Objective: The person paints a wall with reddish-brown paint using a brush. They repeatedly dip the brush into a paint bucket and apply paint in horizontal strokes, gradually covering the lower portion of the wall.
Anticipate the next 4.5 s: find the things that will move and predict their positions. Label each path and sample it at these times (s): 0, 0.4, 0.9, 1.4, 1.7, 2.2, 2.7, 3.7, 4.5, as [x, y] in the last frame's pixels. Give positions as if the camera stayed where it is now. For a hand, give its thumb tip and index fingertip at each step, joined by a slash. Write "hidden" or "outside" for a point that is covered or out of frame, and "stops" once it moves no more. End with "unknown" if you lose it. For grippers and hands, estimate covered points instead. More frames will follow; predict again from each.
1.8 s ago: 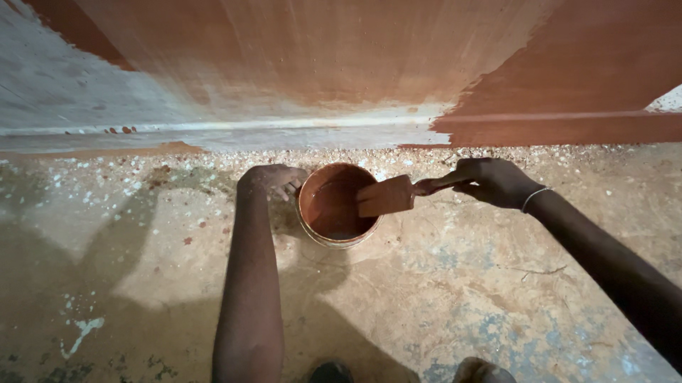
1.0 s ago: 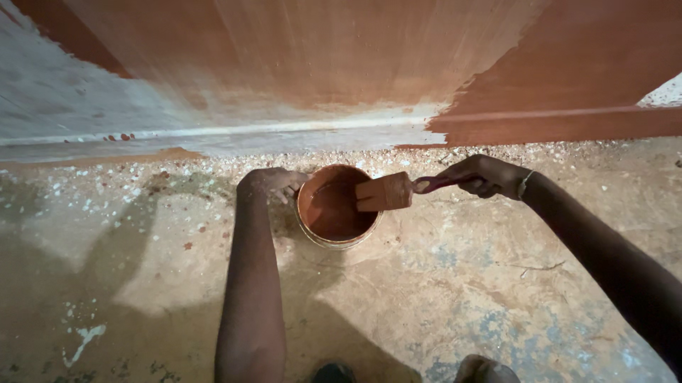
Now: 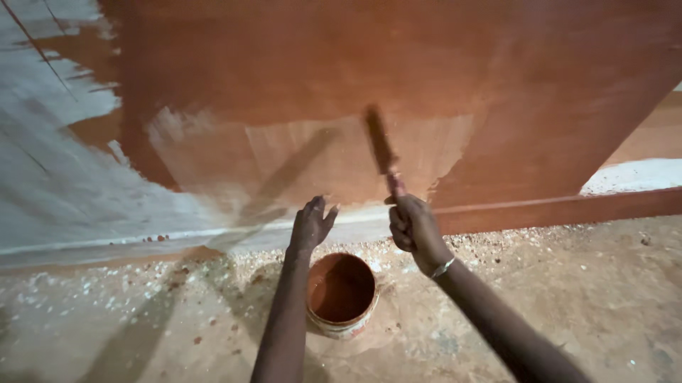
paintbrush with red handle: [390, 172] [366, 159] [428, 159] [279, 174] [366, 165] [282, 162] [263, 162] [414, 156] [536, 147]
left hand: [337, 207]/[325, 199] [344, 204]/[338, 192] [337, 202]/[332, 192] [325, 214]/[319, 205] [324, 209]/[319, 199] [325, 215]/[319, 206] [322, 199]/[299, 187] [364, 198]/[360, 188] [418, 194]/[414, 183]
right hand: [403, 193]/[389, 201] [362, 176]/[349, 179] [427, 177]/[410, 184] [307, 199]/[302, 209] [357, 185]/[352, 199] [292, 188]/[289, 192] [311, 176]/[274, 175] [426, 173]/[427, 187] [539, 169]/[526, 177]

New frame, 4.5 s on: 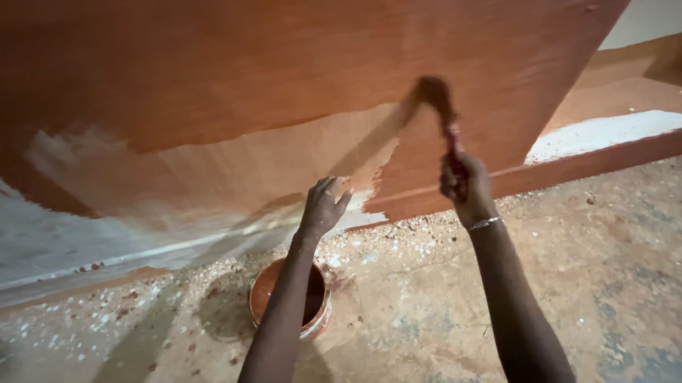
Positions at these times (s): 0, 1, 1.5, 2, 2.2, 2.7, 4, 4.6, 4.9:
paintbrush with red handle: [451, 130] [375, 136] [483, 113] [399, 167] [474, 135] [377, 174] [238, 188] [275, 156] [176, 190]
left hand: [350, 191]/[345, 180] [355, 188]/[351, 177] [377, 184]/[371, 171] [411, 190]/[409, 177] [411, 187]/[408, 172] [397, 181]/[389, 159] [311, 199]/[301, 177] [272, 206]/[259, 186] [254, 206]/[236, 184]
right hand: [456, 153]/[445, 162] [376, 155]/[369, 171] [494, 131]/[496, 154] [428, 179]/[428, 196] [477, 154]/[476, 176] [406, 192]/[402, 200] [264, 204]/[266, 219] [275, 178]/[270, 194] [197, 210]/[200, 224]

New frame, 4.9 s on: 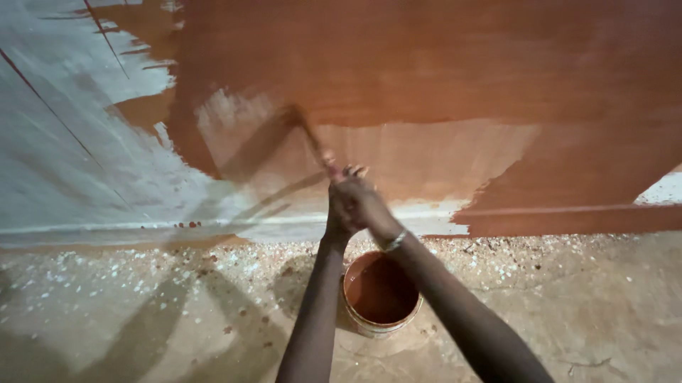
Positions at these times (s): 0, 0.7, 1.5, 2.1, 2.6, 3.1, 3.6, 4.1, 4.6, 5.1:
paintbrush with red handle: [326, 160] [286, 154] [398, 127] [459, 129] [536, 143] [407, 134] [503, 142] [544, 153] [624, 150] [562, 154]
left hand: [376, 190]/[365, 166] [357, 184]/[339, 160] [375, 185]/[365, 160] [407, 168]/[372, 124] [418, 143]/[390, 94] [404, 180]/[408, 153] [465, 186]/[451, 151] [455, 196]/[445, 162] [478, 186]/[478, 150] [492, 195]/[491, 165]
right hand: [342, 183]/[339, 196] [320, 177]/[311, 185] [401, 161]/[396, 168] [453, 164]/[442, 176] [527, 170]/[508, 180] [426, 159]/[425, 170] [511, 161]/[507, 181] [537, 174]/[526, 183] [611, 168]/[597, 184] [581, 174]/[565, 187]

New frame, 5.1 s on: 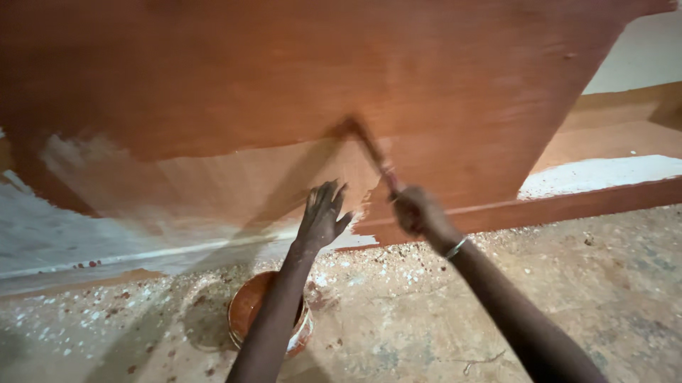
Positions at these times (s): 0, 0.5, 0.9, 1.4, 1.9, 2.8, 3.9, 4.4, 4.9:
paintbrush with red handle: [385, 172] [399, 157] [482, 142] [429, 165] [524, 171] [523, 173] [558, 150] [481, 188] [542, 174]
left hand: [352, 213]/[345, 184] [366, 211]/[360, 178] [372, 207]/[366, 176] [383, 207]/[376, 177] [386, 207]/[379, 176] [420, 214]/[418, 181] [457, 211]/[457, 176] [441, 214]/[439, 182] [437, 222]/[436, 191]
right hand: [401, 191]/[393, 203] [406, 182]/[400, 193] [487, 162]/[473, 170] [434, 189]/[427, 199] [508, 182]/[498, 191] [527, 188]/[513, 197] [562, 171]/[542, 175] [511, 202]/[498, 215] [545, 191]/[533, 198]

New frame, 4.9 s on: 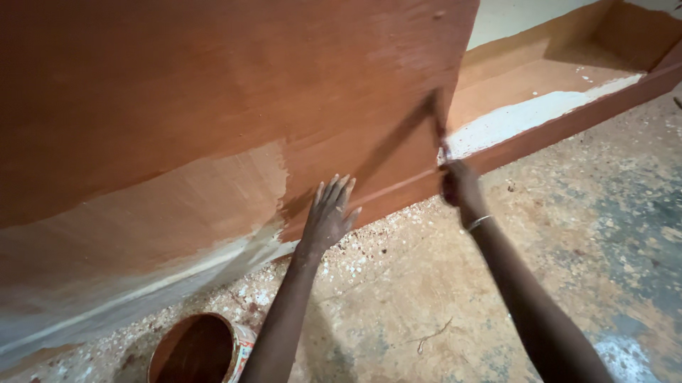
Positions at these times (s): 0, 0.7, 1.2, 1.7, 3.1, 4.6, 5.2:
paintbrush with red handle: [444, 144] [449, 155] [315, 192] [332, 179] [433, 147] [359, 151] [283, 182]
left hand: [357, 211]/[350, 180] [339, 218]/[331, 192] [322, 218]/[317, 190] [334, 210]/[324, 182] [352, 207]/[345, 177] [330, 214]/[326, 189] [207, 251]/[192, 225]
right hand: [449, 160]/[441, 169] [448, 167]/[436, 178] [341, 207]/[333, 217] [348, 198]/[342, 208] [445, 159]/[439, 175] [357, 177]/[353, 180] [276, 209]/[279, 219]

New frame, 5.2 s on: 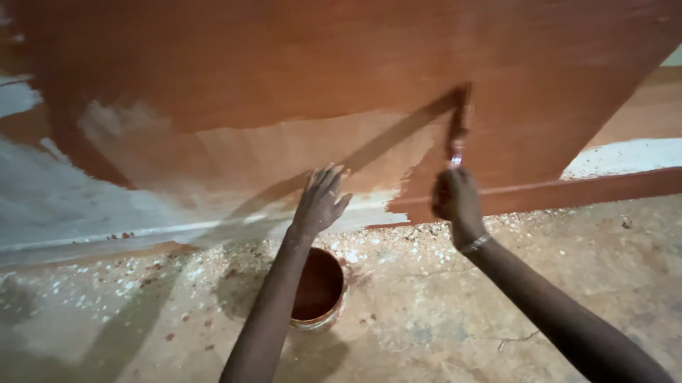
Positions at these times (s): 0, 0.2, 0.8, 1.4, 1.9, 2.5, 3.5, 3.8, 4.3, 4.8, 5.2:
paintbrush with red handle: [457, 147] [303, 172] [327, 154] [323, 164] [254, 160] [205, 172] [366, 153] [291, 170] [463, 140] [471, 142] [424, 167]
left hand: [350, 196]/[345, 170] [318, 200]/[315, 180] [304, 198]/[292, 171] [280, 197]/[265, 174] [273, 195]/[258, 171] [272, 192]/[254, 169] [280, 195]/[265, 170] [281, 196]/[271, 170] [320, 192]/[313, 166] [344, 193]/[339, 168] [356, 195]/[352, 171]
right hand: [442, 170]/[440, 180] [319, 191]/[321, 199] [322, 178]/[322, 186] [309, 187]/[308, 194] [261, 188]/[259, 193] [224, 194]/[229, 207] [359, 174]/[351, 190] [310, 191]/[311, 201] [453, 157]/[442, 171] [475, 164]/[467, 173] [437, 188]/[428, 199]

